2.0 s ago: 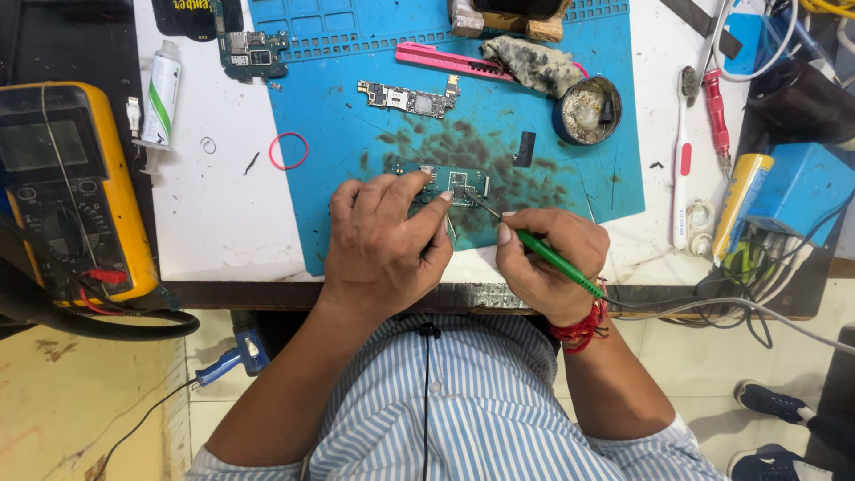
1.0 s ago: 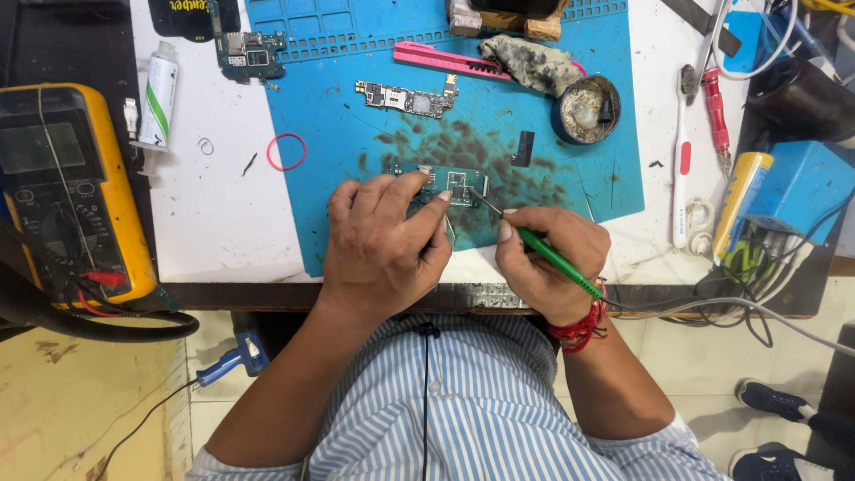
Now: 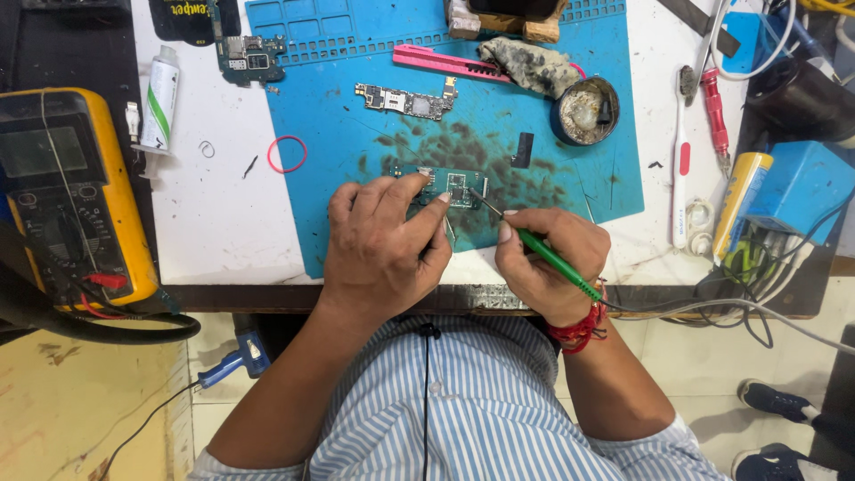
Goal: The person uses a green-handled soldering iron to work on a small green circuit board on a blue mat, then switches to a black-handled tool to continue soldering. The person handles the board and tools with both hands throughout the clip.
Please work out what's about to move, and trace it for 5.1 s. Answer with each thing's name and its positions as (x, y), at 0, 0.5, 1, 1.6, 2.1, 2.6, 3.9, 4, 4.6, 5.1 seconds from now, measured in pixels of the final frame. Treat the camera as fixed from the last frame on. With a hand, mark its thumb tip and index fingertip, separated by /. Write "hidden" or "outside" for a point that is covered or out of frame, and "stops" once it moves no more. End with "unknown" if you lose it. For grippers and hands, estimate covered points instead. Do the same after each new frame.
green-handled soldering iron: (540, 247) (551, 245) (512, 244) (548, 230) (541, 235) (541, 237) (520, 255) stops
small green circuit board: (441, 184) (442, 185) (441, 165) (442, 176) stops
left hand: (442, 227)/(442, 198) (440, 227)/(441, 199) (442, 228)/(427, 197) (444, 236)/(437, 174) stops
right hand: (504, 224)/(514, 217) (519, 216)/(526, 205) (493, 220)/(484, 192) (519, 215)/(523, 207) (506, 224)/(513, 215) (508, 227)/(514, 218) (491, 237)/(504, 231) stops

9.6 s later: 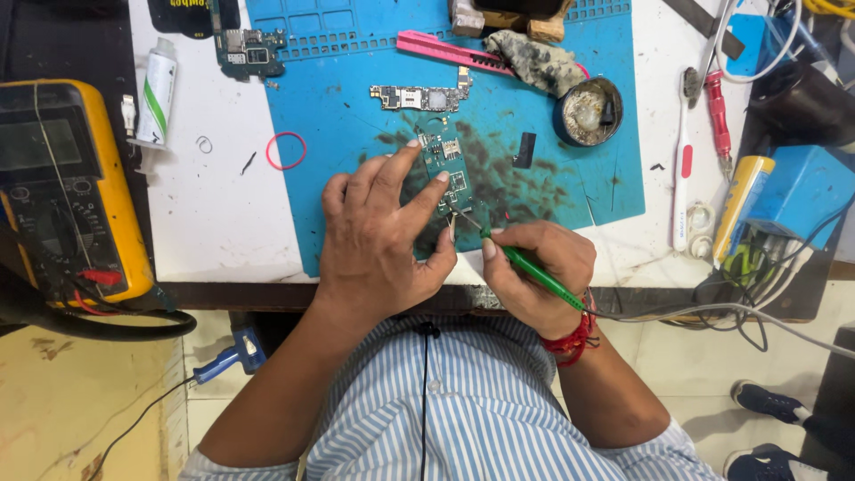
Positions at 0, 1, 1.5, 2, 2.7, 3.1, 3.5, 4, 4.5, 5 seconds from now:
green-handled soldering iron: (520, 259) (517, 258) (549, 254) (569, 245) (565, 242) (545, 251) (531, 250) stops
left hand: (447, 234)/(440, 176) (449, 234)/(439, 177) (425, 222)/(438, 155) (448, 199)/(422, 162) (459, 190)/(419, 159) (444, 213)/(418, 174) stops
right hand: (489, 243)/(499, 236) (483, 240)/(496, 231) (526, 232)/(537, 225) (551, 229)/(564, 218) (547, 227)/(563, 215) (522, 233)/(536, 225) (504, 232)/(520, 225) stops

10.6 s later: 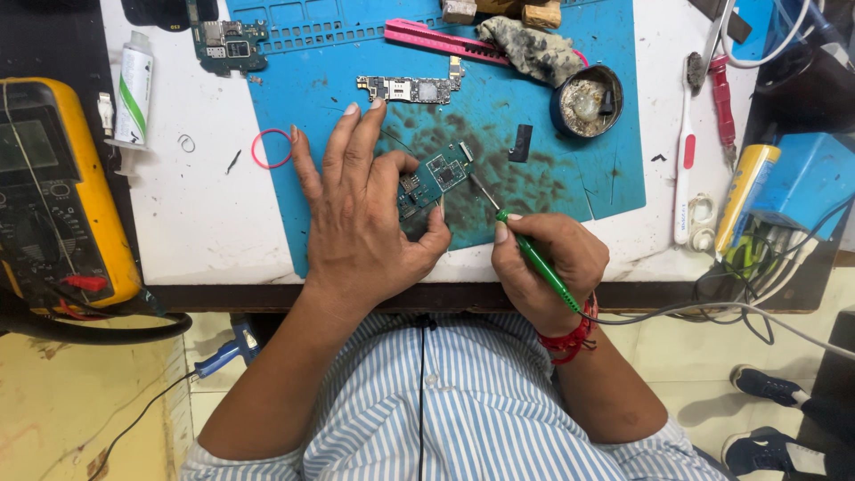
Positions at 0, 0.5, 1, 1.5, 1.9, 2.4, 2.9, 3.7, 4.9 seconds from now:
green-handled soldering iron: (528, 247) (519, 250) (510, 256) (507, 257) (518, 251) stops
right hand: (505, 225)/(515, 219) (496, 233)/(504, 225) (486, 240)/(497, 230) (481, 244)/(493, 235) (493, 232)/(504, 224) stops

